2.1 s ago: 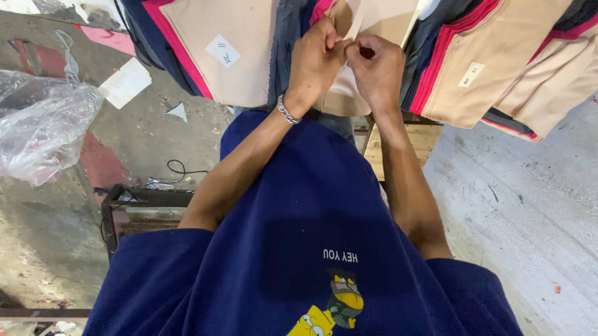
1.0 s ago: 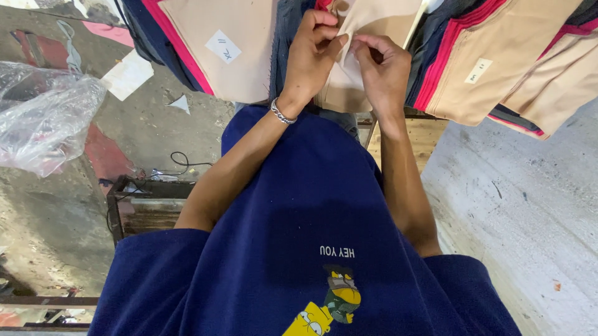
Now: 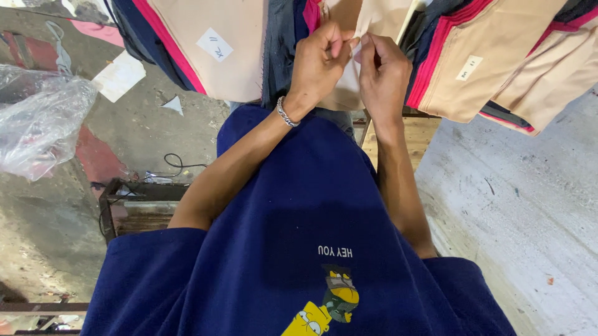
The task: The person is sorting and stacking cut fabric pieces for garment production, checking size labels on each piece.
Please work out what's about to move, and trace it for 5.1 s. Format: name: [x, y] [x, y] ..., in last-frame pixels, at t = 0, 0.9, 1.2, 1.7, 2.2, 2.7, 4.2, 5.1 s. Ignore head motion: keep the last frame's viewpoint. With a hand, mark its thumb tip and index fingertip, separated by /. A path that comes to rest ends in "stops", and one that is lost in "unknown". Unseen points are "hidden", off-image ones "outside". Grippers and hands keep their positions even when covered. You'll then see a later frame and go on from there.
stack of beige, pink, navy and grey cut fabric pieces: [368, 15] [366, 12] [369, 11] [367, 14] [368, 16] [366, 14] [369, 18] outside
left hand: [352, 42]/[333, 56] [352, 45]/[316, 55] [357, 36]/[335, 39] [356, 41]/[336, 43] [351, 49]/[344, 54] [348, 41]/[324, 49] [348, 46]/[330, 57] [349, 47]/[329, 62]
right hand: [367, 38]/[359, 45] [374, 38]/[361, 47] [367, 45]/[364, 34] [369, 46]/[366, 41] [368, 50]/[361, 50] [396, 49]/[385, 45] [363, 47]/[357, 41] [362, 44]/[361, 43]

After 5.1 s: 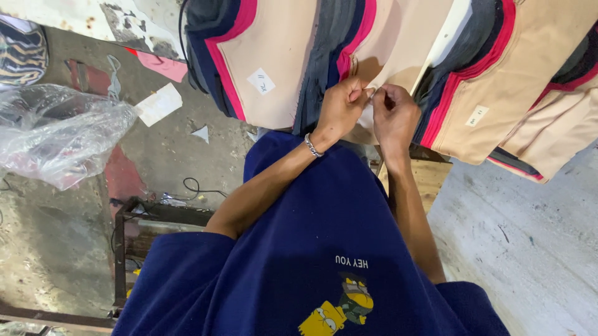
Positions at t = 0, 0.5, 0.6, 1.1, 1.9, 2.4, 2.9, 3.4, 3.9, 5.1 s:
stack of beige, pink, navy and grey cut fabric pieces: [391, 34] [398, 13] [397, 10] [399, 0] outside stops
left hand: [370, 92]/[353, 102] [382, 82]/[375, 78] [380, 82]/[375, 81] [374, 78]/[379, 78] [378, 83]/[372, 83] [378, 85]/[375, 81] [375, 87]/[376, 84] [378, 90]/[379, 86] [384, 85]/[382, 84] [385, 71]/[383, 72]
right hand: [382, 90]/[380, 89] [382, 87]/[375, 86] [381, 88]/[374, 88] [380, 82]/[372, 96] [380, 93]/[370, 99] [375, 94]/[366, 100] [375, 95]/[368, 102] [381, 96]/[372, 104] [383, 94]/[374, 98] [393, 87]/[386, 103]

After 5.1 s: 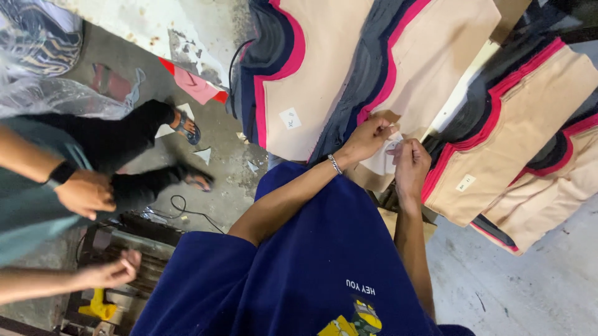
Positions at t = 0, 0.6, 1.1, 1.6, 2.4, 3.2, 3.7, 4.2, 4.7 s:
stack of beige, pink, navy and grey cut fabric pieces: [418, 69] [419, 67] [400, 115] [405, 112] [408, 100] [414, 96] stops
left hand: [396, 128]/[393, 130] [395, 133]/[393, 131] [395, 133]/[387, 141] [395, 128]/[378, 139] [387, 127]/[381, 136] [398, 138]/[383, 146] [387, 136]/[382, 141] stops
right hand: [403, 142]/[395, 154] [396, 139]/[395, 142] [395, 139]/[386, 148] [399, 143]/[392, 150] [393, 139]/[385, 148] stops

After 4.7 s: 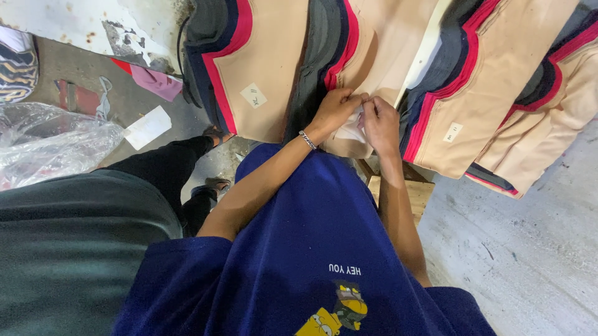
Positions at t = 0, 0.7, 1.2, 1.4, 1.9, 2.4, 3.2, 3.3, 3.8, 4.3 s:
stack of beige, pink, navy and grey cut fabric pieces: [379, 45] [377, 44] [381, 41] [380, 41] [379, 41] [378, 42] [376, 57] [375, 58] [373, 62] [385, 54]
left hand: [359, 95]/[357, 104] [362, 97]/[359, 103] [362, 94]/[359, 104] [363, 95]/[358, 105] [362, 102]/[361, 102] [361, 105]/[363, 99] [362, 94]/[364, 86] [364, 89]/[362, 78] [366, 92]/[364, 98] [367, 78]/[366, 84]

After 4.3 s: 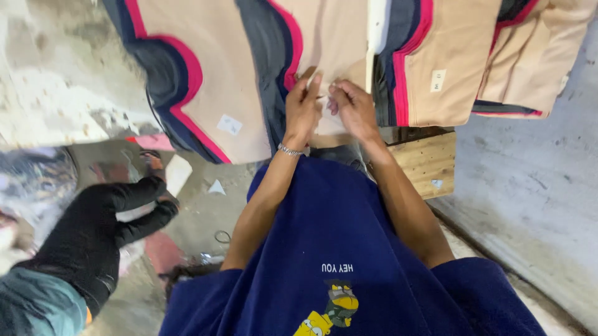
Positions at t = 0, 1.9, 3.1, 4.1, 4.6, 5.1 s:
stack of beige, pink, navy and grey cut fabric pieces: [322, 42] [328, 44] [316, 40] [307, 43] [307, 37] [302, 36]
left hand: [316, 72]/[320, 76] [328, 68]/[295, 54] [345, 88]/[341, 72] [314, 87]/[291, 81] [326, 78]/[273, 68] [324, 79]/[296, 76]
right hand: [334, 87]/[329, 101] [485, 81]/[497, 60] outside unknown

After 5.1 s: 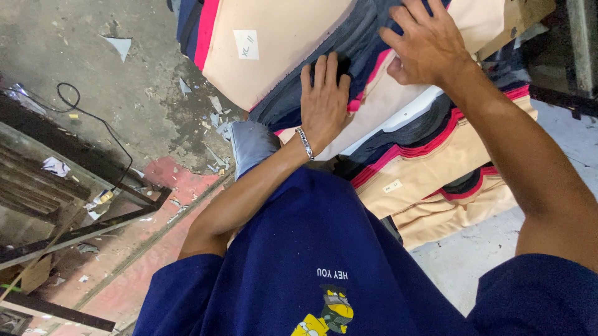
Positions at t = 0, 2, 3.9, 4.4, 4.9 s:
stack of beige, pink, navy and grey cut fabric pieces: [376, 63] [383, 84] [408, 83] stops
left hand: [352, 111]/[342, 84] [339, 161]/[353, 144] [346, 160]/[369, 141] [344, 159]/[368, 140] [343, 170]/[359, 151]
right hand: [394, 61]/[385, 31] [447, 97]/[446, 81] unknown

